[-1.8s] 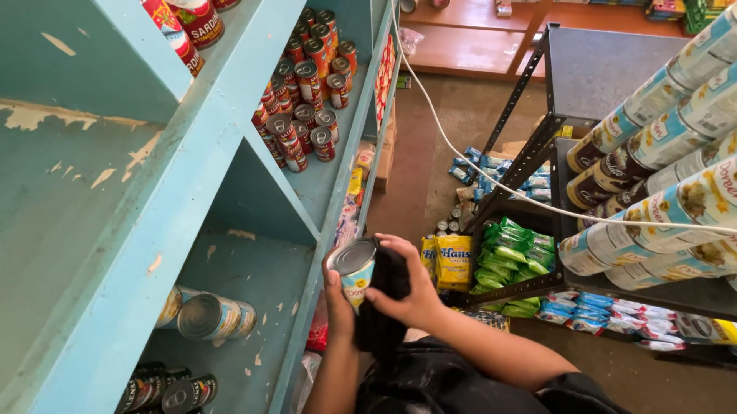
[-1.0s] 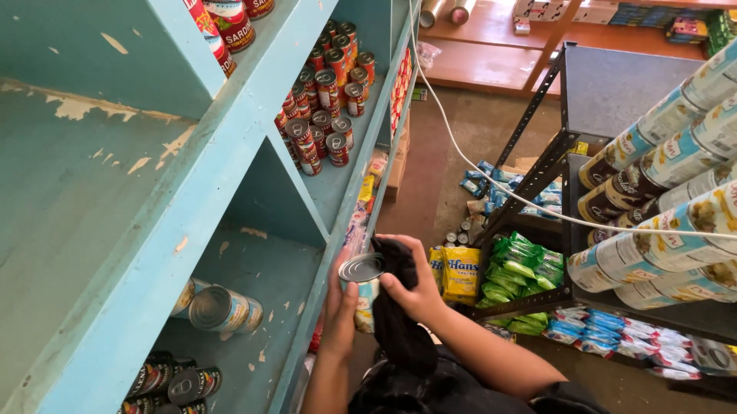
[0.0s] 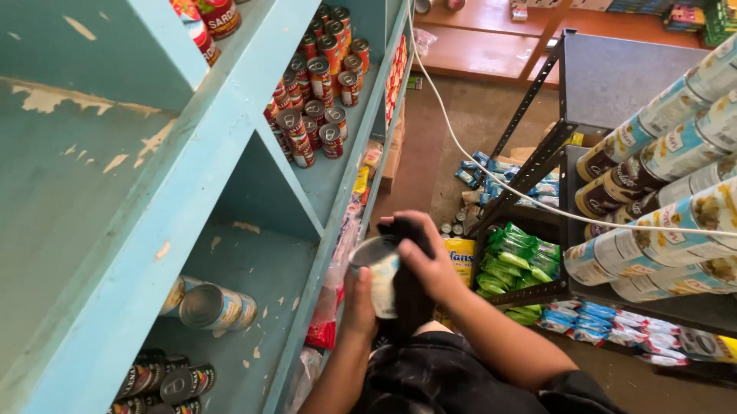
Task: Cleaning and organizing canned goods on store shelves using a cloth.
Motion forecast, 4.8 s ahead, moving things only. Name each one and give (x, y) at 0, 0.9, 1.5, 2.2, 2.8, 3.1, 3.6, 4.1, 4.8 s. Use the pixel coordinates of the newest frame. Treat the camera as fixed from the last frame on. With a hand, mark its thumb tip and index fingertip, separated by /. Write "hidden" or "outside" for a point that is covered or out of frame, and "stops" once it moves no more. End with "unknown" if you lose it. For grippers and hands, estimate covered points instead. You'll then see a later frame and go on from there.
light blue Doreen milk can: (379, 274) (392, 228) (383, 209) (373, 215) (378, 226) (368, 217) (376, 223) (383, 239) (373, 223)
black cloth: (412, 282) (431, 261) (412, 239) (394, 257) (401, 248) (384, 257) (402, 247) (416, 259) (400, 252)
left hand: (370, 268)/(373, 247) (403, 231)/(373, 201) (387, 209)/(361, 179) (357, 211)/(363, 181) (368, 229)/(379, 194) (340, 207)/(354, 181) (378, 225)/(378, 191) (384, 247)/(370, 194) (373, 241)/(339, 206)
right hand: (396, 249)/(394, 215) (417, 214)/(422, 177) (400, 225)/(420, 180) (385, 233)/(409, 192) (398, 220)/(413, 180) (374, 241)/(397, 199) (396, 219)/(412, 183) (406, 208)/(405, 180) (393, 230)/(405, 191)

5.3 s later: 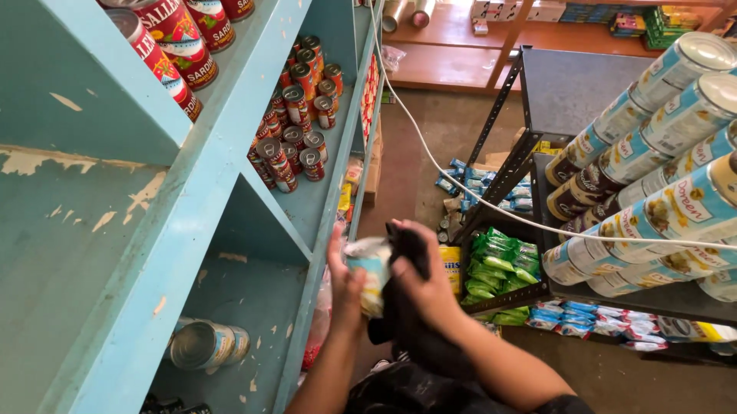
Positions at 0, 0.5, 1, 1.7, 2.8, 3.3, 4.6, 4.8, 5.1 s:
light blue Doreen milk can: (370, 270) (366, 267) (371, 269) (346, 275) (323, 333) (356, 340) (327, 307) (371, 344) (341, 327)
black cloth: (408, 297) (397, 292) (402, 292) (370, 294) (363, 348) (386, 338) (358, 377) (401, 338) (377, 348)
left hand: (362, 273)/(337, 229) (367, 278)/(347, 243) (373, 281)/(347, 232) (346, 287)/(318, 244) (322, 347)/(320, 298) (345, 330)/(340, 302) (323, 307)/(314, 281) (365, 341)/(356, 289) (330, 322)/(330, 288)
right hand: (394, 268)/(402, 224) (384, 275)/(392, 227) (394, 254)/(398, 215) (365, 266)/(363, 218) (344, 322)/(331, 276) (363, 296)/(342, 269) (349, 353)/(354, 307) (398, 297)/(376, 258) (363, 330)/(356, 284)

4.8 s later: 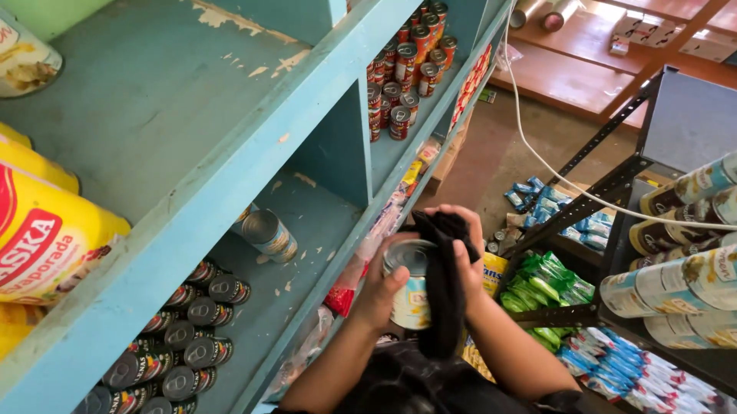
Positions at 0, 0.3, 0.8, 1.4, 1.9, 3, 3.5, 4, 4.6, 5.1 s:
light blue Doreen milk can: (411, 282) (389, 260) (380, 269) (346, 251) (329, 243) (320, 261) (320, 261) (290, 255) (336, 279) (345, 273)
black cloth: (443, 284) (417, 286) (409, 289) (371, 301) (351, 298) (356, 266) (358, 287) (324, 303) (373, 270) (383, 245)
left hand: (410, 274)/(413, 233) (383, 248)/(389, 225) (379, 249)/(382, 228) (327, 240)/(336, 219) (300, 241)/(313, 215) (327, 261)/(301, 230) (308, 262)/(272, 237) (294, 264)/(279, 236) (337, 284)/(311, 238) (318, 267)/(312, 231)
right hand: (456, 245)/(444, 208) (411, 264)/(417, 225) (401, 245)/(397, 217) (351, 277)/(364, 233) (338, 280)/(343, 239) (338, 215)/(324, 187) (349, 236)/(334, 211) (315, 290)/(313, 245) (352, 211)/(345, 184) (340, 210)/(348, 173)

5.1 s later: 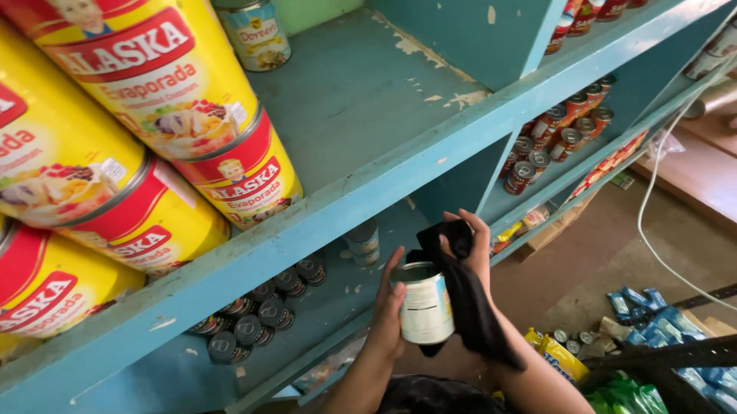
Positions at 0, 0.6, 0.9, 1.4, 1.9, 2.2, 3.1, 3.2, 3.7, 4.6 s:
light blue Doreen milk can: (423, 302) (384, 279) (400, 291) (382, 274) (409, 286) (395, 267) (412, 298) (392, 279) (404, 278) (411, 296)
black cloth: (468, 293) (405, 329) (436, 313) (399, 324) (426, 311) (399, 328) (449, 319) (411, 331) (423, 326) (444, 324)
left hand: (403, 287)/(405, 251) (386, 287)/(377, 249) (405, 298)/(363, 244) (377, 281)/(374, 247) (414, 299)/(390, 252) (391, 279)/(375, 240) (401, 297)/(391, 257) (384, 284)/(375, 250) (390, 278)/(387, 239) (406, 292)/(385, 243)
right hand: (440, 243)/(461, 214) (402, 310)/(415, 267) (435, 264)/(427, 234) (398, 310)/(412, 272) (440, 274)/(447, 238) (412, 302)/(429, 265) (435, 275)/(439, 232) (400, 310)/(421, 264) (426, 284)/(434, 245) (450, 258)/(430, 233)

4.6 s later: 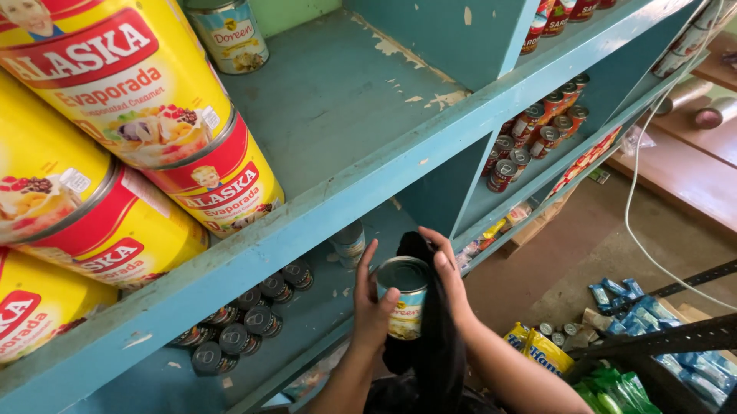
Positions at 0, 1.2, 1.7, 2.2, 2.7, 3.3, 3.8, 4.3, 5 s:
light blue Doreen milk can: (403, 296) (413, 286) (414, 272) (424, 297) (412, 253) (416, 271) (410, 263) (406, 259) (409, 248)
black cloth: (438, 322) (427, 323) (434, 318) (453, 328) (424, 306) (449, 311) (442, 299) (428, 295) (436, 286)
left hand: (398, 292)/(375, 244) (404, 285)/(412, 256) (427, 291)/(396, 238) (435, 322)/(413, 258) (405, 240)/(424, 239) (393, 254)/(424, 260) (386, 255)/(421, 262) (390, 253)/(420, 258) (388, 241)/(416, 244)
right hand: (440, 256)/(419, 231) (440, 283)/(443, 245) (442, 271)/(447, 231) (460, 261)/(436, 237) (414, 279)/(423, 254) (448, 268)/(454, 258) (408, 293)/(401, 276) (407, 269)/(404, 258) (400, 266)/(402, 254)

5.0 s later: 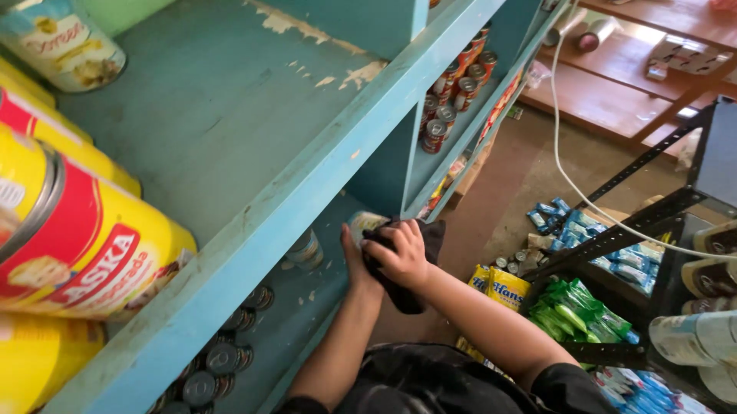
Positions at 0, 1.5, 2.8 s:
light blue Doreen milk can: (367, 229) (330, 241) (392, 233)
black cloth: (404, 265) (381, 236) (299, 242)
left hand: (344, 228)/(373, 224) (306, 225)/(307, 207) (342, 350)/(266, 384)
right hand: (364, 254)/(362, 241) (326, 162)/(331, 146) (454, 290)/(463, 133)

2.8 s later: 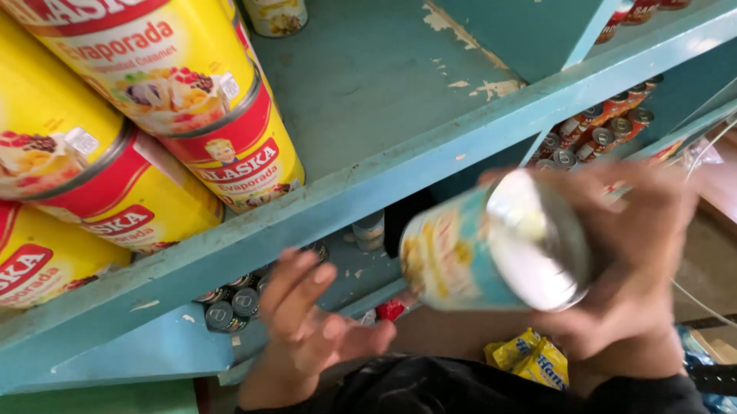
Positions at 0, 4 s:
black cloth: (403, 219) (411, 246)
right hand: (531, 319)/(608, 180) (428, 283)/(427, 278)

